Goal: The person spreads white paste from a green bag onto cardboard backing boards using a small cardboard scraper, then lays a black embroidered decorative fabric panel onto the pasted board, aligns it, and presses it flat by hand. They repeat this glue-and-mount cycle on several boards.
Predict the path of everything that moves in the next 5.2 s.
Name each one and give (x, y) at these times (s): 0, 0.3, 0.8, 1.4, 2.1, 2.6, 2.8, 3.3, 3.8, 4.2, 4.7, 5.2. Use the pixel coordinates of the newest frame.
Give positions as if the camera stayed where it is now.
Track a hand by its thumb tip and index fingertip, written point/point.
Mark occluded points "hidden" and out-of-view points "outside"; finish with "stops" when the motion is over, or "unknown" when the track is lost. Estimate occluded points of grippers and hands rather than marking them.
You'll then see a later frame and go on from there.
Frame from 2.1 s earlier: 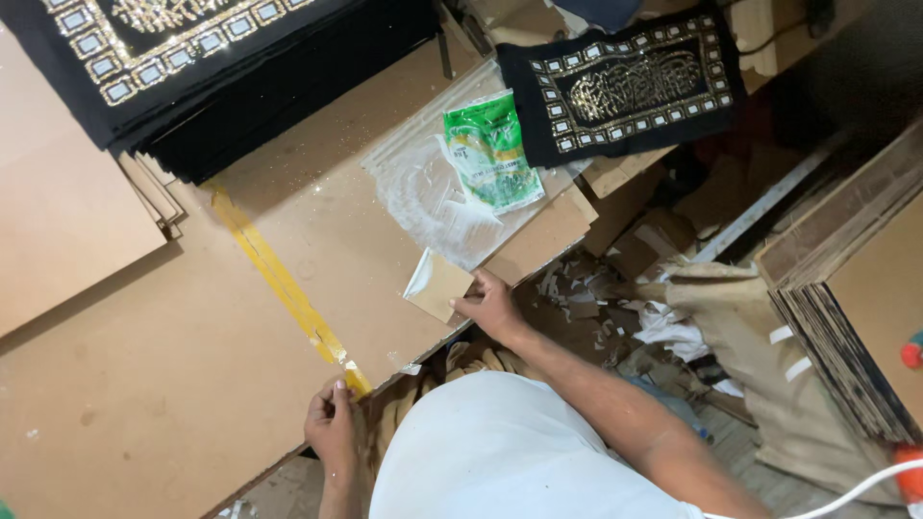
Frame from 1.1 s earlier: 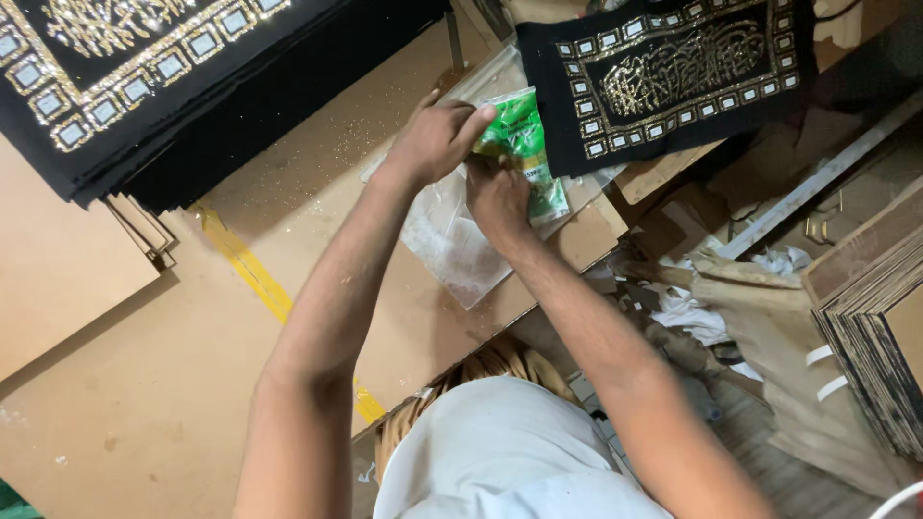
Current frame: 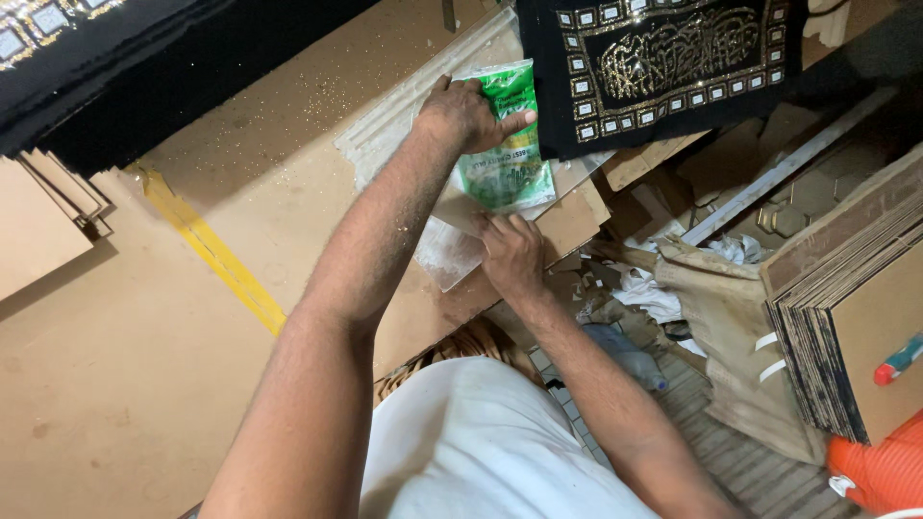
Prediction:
small cardboard scraper: (461, 215) (428, 279) (385, 291) (123, 508) outside (96, 504) (116, 506) (256, 517) (326, 496) (286, 501) outside outside
rectangular brown backing board: (26, 231) (26, 231) (26, 231) (26, 231) (26, 231) outside outside outside (183, 446) (151, 480) (170, 456) (189, 440)
left hand: (540, 114)/(489, 123) (536, 126)/(494, 116) (192, 406)/(219, 379) outside outside outside outside outside (256, 497)/(249, 487) (130, 517)/(108, 509) (127, 518)/(88, 504) (135, 509)/(100, 496)
right hand: (488, 231)/(482, 220) (428, 286)/(430, 269) (407, 293)/(390, 286) (143, 504)/(143, 500) outside (117, 516)/(112, 501) outside/(132, 499) outside/(263, 513) (340, 515)/(333, 495) outside/(295, 496) outside outside

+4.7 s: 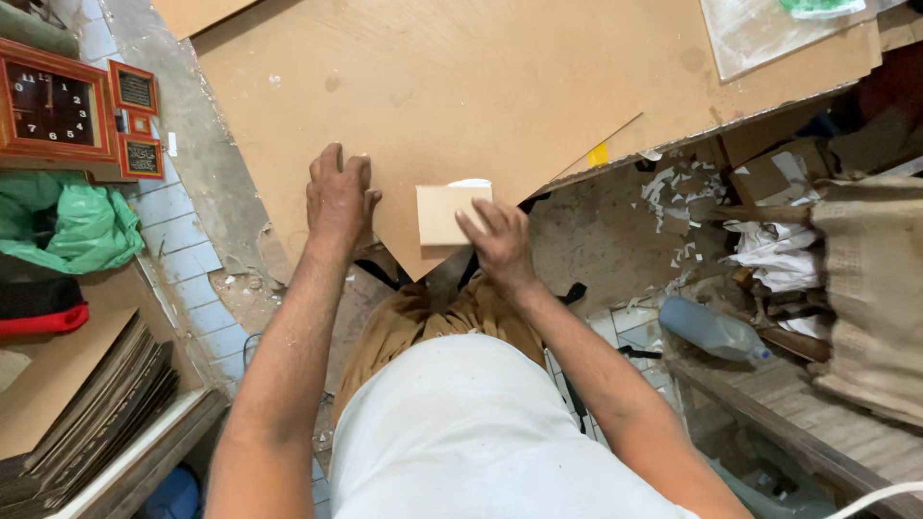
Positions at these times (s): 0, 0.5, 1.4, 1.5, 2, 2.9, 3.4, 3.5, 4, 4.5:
small cardboard scraper: (453, 213) (446, 204) (556, 233) (545, 228) (485, 275) (422, 284) (607, 209) (620, 188) (625, 124) (626, 139)
rectangular brown backing board: (469, 123) (480, 122) (427, 109) (433, 105) (429, 108) (432, 109) (461, 170) (464, 165) (471, 149) (464, 154)
left hand: (377, 199)/(363, 158) (378, 200)/(365, 163) (414, 232)/(393, 240) (405, 215)/(390, 210) (393, 209)/(391, 156) (390, 210)/(384, 158) (395, 210)/(376, 177) (365, 197)/(335, 169) (362, 213)/(359, 195) (357, 215)/(337, 136)
right hand: (479, 224)/(454, 209) (460, 227)/(461, 220) (566, 256)/(559, 244) (552, 253)/(553, 242) (512, 297)/(508, 280) (443, 300)/(436, 298) (620, 224)/(611, 213) (632, 201)/(622, 191) (641, 133)/(629, 124) (636, 163)/(632, 151)

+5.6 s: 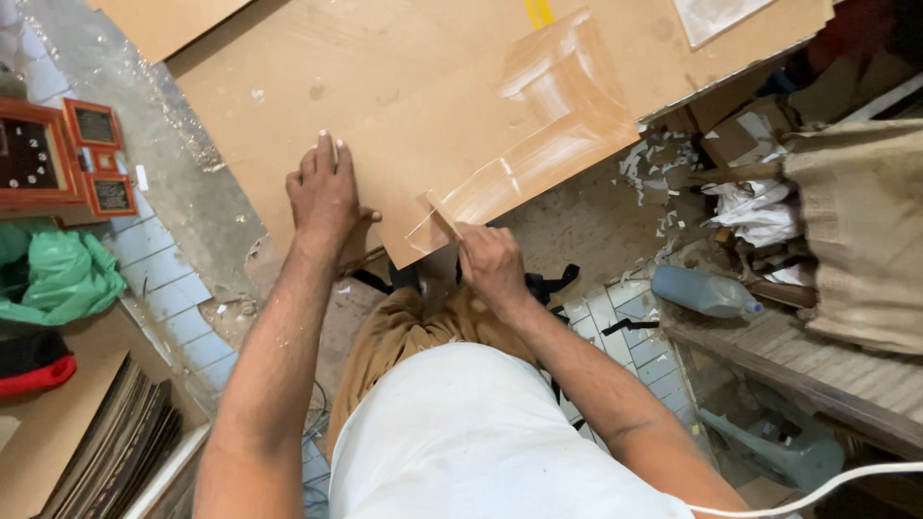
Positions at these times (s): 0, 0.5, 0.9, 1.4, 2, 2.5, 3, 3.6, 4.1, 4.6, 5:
small cardboard scraper: (444, 218) (602, 84) (405, 232) (397, 213) (472, 233) (541, 206) (546, 221) (436, 260) (614, 231) (634, 94) (568, 144)
rectangular brown backing board: (483, 141) (481, 138) (494, 130) (495, 134) (493, 123) (473, 103) (472, 113) (473, 112) (532, 156) (531, 100) (494, 115)
left hand: (379, 221)/(339, 143) (377, 223)/(341, 140) (358, 195)/(345, 141) (358, 198)/(344, 144) (374, 210)/(342, 178) (426, 206)/(414, 192) (425, 208)/(419, 157) (417, 198)/(417, 157) (490, 237)/(486, 198) (443, 201)/(376, 141) (433, 228)/(381, 190)
right hand: (461, 240)/(455, 234) (605, 94)/(604, 96) (432, 235)/(426, 230) (412, 212)/(415, 218) (493, 249)/(482, 239) (552, 240)/(558, 223) (552, 253)/(553, 240) (463, 273)/(456, 264) (628, 244)/(618, 234) (656, 100)/(645, 93) (611, 156)/(603, 150)

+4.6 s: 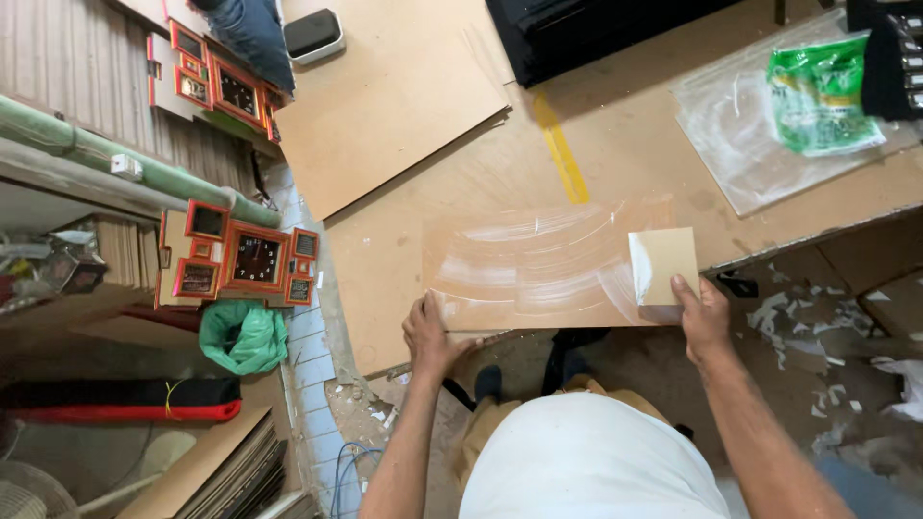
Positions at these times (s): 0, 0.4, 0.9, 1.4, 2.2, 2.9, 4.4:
small cardboard scraper: (663, 267) (584, 306) (538, 363) (655, 261) (708, 213) stops
rectangular brown backing board: (551, 268) (530, 279) (532, 282) (516, 280) (497, 275) (492, 259) (492, 259)
black fabric panel with gold calligraphy: (894, 65) (894, 65) (894, 65) (894, 65) (894, 65) outside outside
left hand: (474, 340)/(425, 289) (466, 361)/(425, 325) (468, 360)/(428, 319) (450, 335)/(413, 322) (506, 241)/(495, 249) (560, 238)/(549, 241) (750, 212)/(731, 173)
right hand: (676, 276)/(670, 268) (618, 324)/(609, 317) (570, 356)/(563, 353) (670, 264)/(666, 262) (919, 146)/outside outside outside

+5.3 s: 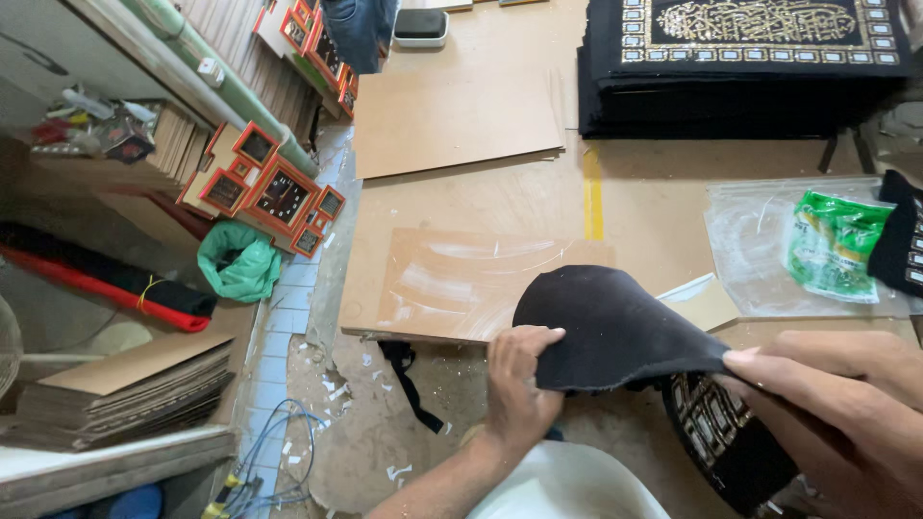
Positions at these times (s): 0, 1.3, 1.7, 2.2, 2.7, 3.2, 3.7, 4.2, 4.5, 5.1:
black fabric panel with gold calligraphy: (656, 353) (478, 364) (487, 332) (490, 325) (482, 316) (479, 312) (479, 313) (482, 312) (480, 313) (465, 304)
left hand: (564, 358)/(556, 327) (365, 319)/(364, 312) (391, 248)/(389, 247) (398, 233)/(395, 229) (388, 227)/(382, 219) (384, 223)/(379, 217) (381, 217)/(378, 217) (383, 212)/(381, 218) (381, 212)/(381, 218) (368, 256)/(363, 254)
right hand: (752, 427)/(750, 370) (627, 354)/(624, 339) (614, 269)/(614, 271) (612, 249)/(618, 250) (610, 245)/(616, 244) (611, 244)/(617, 243) (609, 243)/(614, 243) (606, 245)/(610, 245) (602, 239)/(611, 237) (599, 277)/(599, 283)

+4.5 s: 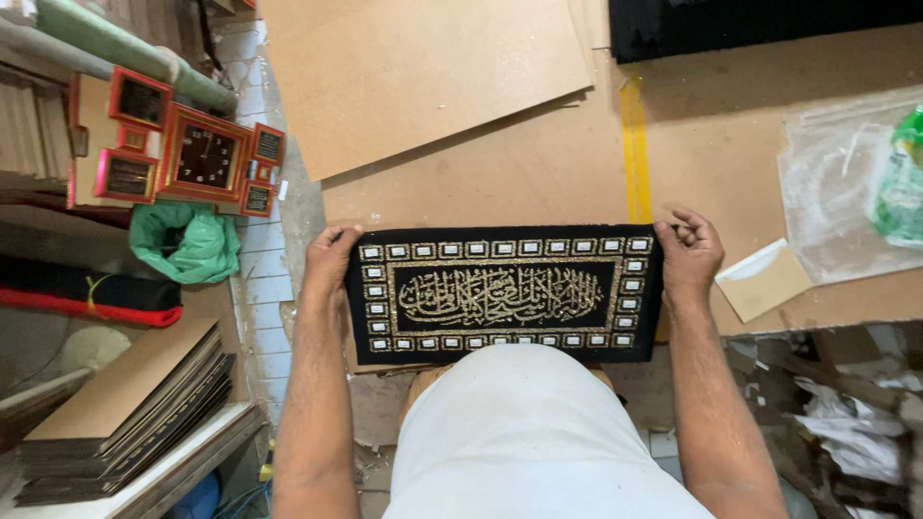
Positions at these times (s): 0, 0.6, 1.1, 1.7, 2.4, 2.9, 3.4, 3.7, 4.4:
black fabric panel with gold calligraphy: (499, 297) (491, 292) (487, 274) (505, 266) (527, 261) (492, 268) (500, 273) (501, 267) (496, 276)
left hand: (359, 222)/(359, 224) (357, 279)/(350, 275) (336, 256)/(329, 249) (332, 229)/(343, 224) (341, 218)/(363, 215) (330, 239)/(341, 225) (374, 258)/(349, 247) (450, 279)/(407, 236) (458, 273)/(424, 224)
right hand: (658, 219)/(668, 213) (656, 269)/(654, 274) (689, 244)/(670, 248) (693, 232)/(670, 232) (737, 219)/(678, 220) (698, 250)/(674, 243) (663, 250)/(681, 238) (578, 271)/(622, 225) (540, 273)/(574, 209)

